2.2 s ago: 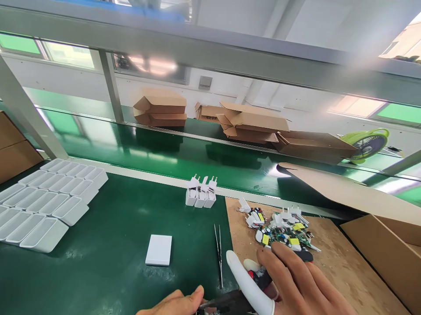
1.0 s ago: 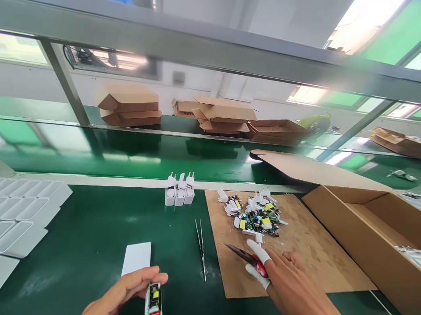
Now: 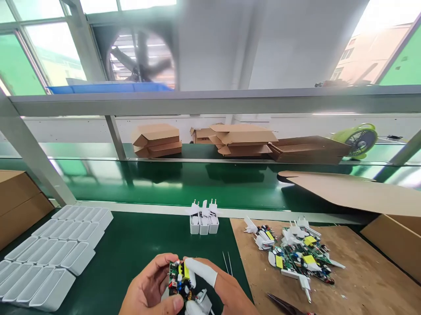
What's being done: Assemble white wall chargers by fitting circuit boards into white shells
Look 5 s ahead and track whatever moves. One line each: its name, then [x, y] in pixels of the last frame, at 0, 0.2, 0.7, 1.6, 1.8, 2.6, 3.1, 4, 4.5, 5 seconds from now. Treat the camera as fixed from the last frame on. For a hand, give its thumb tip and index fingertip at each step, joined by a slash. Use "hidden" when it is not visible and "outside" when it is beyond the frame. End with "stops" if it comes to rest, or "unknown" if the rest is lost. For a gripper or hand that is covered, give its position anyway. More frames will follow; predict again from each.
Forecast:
circuit board with plug: [181, 279] [193, 248] [197, 246] [190, 256] [190, 254] [183, 264] [183, 264] hidden hidden hidden
white charger shell: [166, 288] [166, 288] [180, 252] [180, 256] [179, 256] [187, 262] [184, 268] [184, 262] [184, 262] [175, 223]
left hand: [175, 293]/[178, 260] [186, 306]/[180, 242] [182, 265]/[182, 238] [178, 265]/[186, 239] [179, 265]/[186, 240] [183, 274]/[189, 242] [184, 279]/[179, 239] [179, 279]/[175, 239] [180, 277]/[176, 239] [176, 231]/[168, 210]
right hand: [191, 314]/[180, 263] [200, 270]/[193, 233] [212, 264]/[203, 236] [207, 276]/[194, 240] [207, 274]/[194, 236] [200, 277]/[183, 264] [197, 281]/[183, 272] [191, 258]/[179, 258] [192, 255]/[181, 257] [217, 238]/[223, 221]

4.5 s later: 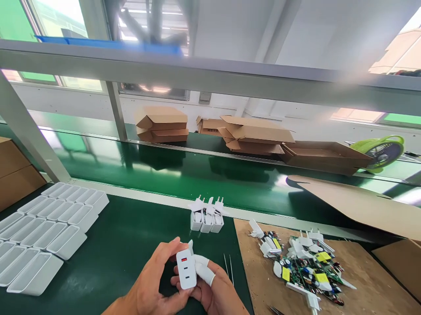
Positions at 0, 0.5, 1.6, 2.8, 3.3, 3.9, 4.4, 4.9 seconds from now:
red-handled pliers: [277, 311] hidden outside [275, 290] stops
white charger shell: [186, 269] [175, 217] [188, 222] stops
circuit board with plug: hidden hidden hidden hidden [194, 268] [200, 268] [206, 253] [207, 246]
white charger shell: hidden hidden hidden [57, 248] [71, 248] [162, 256] [183, 255] [178, 251]
left hand: [178, 279]/[179, 240] [176, 226]/[169, 202] [240, 309]/outside [189, 283]/[197, 269] [88, 243]/[87, 227] [152, 253]/[144, 262] [180, 272]/[182, 231] [175, 265]/[178, 226]
right hand: [195, 261]/[181, 258] [222, 241]/[228, 222] outside unknown

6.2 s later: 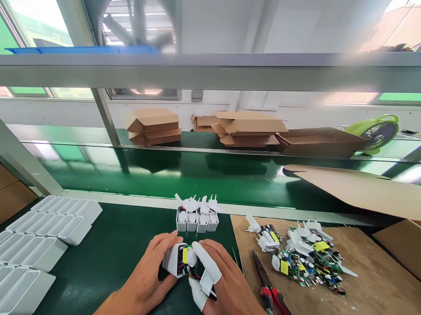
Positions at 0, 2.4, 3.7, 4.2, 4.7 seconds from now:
circuit board with plug: [187, 259] hidden [172, 266] [178, 264] hidden
white charger shell: [173, 260] hidden [177, 269] [180, 268] [178, 274]
left hand: [171, 266]/[177, 234] [167, 287]/[159, 223] [171, 270]/[176, 260] [178, 300]/[165, 234] [181, 282]/[170, 245]

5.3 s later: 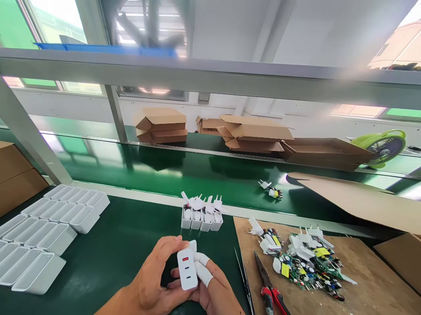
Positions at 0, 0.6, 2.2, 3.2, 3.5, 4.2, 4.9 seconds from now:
white charger shell: [187, 219] [189, 224] [133, 176] stops
white charger shell: [187, 269] [178, 223] [126, 174] stops
circuit board with plug: hidden hidden hidden hidden [188, 248] [190, 254] [199, 246]
white charger shell: hidden hidden hidden hidden [167, 235] [168, 244] [170, 252]
row of three white chargers: [207, 220] [210, 225] [149, 176] stops
left hand: [185, 275]/[182, 241] [179, 226]/[174, 209] [118, 226]/[131, 212] unknown
right hand: [195, 261]/[181, 255] [222, 233]/[225, 216] unknown

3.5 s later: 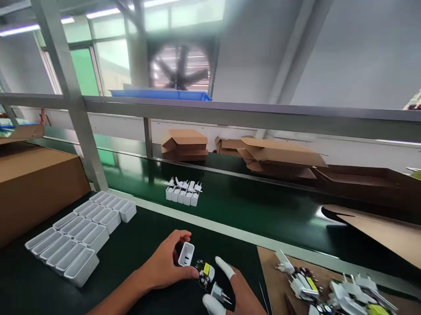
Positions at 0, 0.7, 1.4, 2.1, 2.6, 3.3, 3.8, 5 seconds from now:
circuit board with plug: [206, 275] [207, 282] [219, 273] [205, 283] [203, 284] [206, 282] [205, 282] [199, 273]
white charger shell: [186, 255] [187, 265] [188, 274] [193, 278] [192, 280] [192, 280] [192, 280] [200, 278]
left hand: [196, 273]/[192, 238] [182, 286]/[194, 240] [193, 301]/[198, 266] [191, 284]/[207, 254] [193, 287]/[208, 259] [192, 287]/[208, 259] [192, 288]/[209, 259] [195, 282]/[190, 235]
right hand: [215, 299]/[217, 263] [221, 311]/[210, 266] [230, 294]/[224, 261] outside/[210, 269] outside/[206, 269] outside/[208, 269] outside/[207, 276] [213, 298]/[196, 283]

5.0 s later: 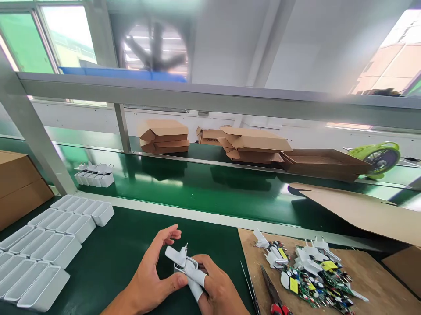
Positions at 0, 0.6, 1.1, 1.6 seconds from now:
left hand: [181, 277]/[175, 229] [184, 275]/[187, 267] [182, 277]/[186, 262] [192, 297]/[183, 239]
right hand: [200, 285]/[183, 274] [198, 289]/[185, 271] [202, 288]/[189, 269] [198, 273]/[190, 258]

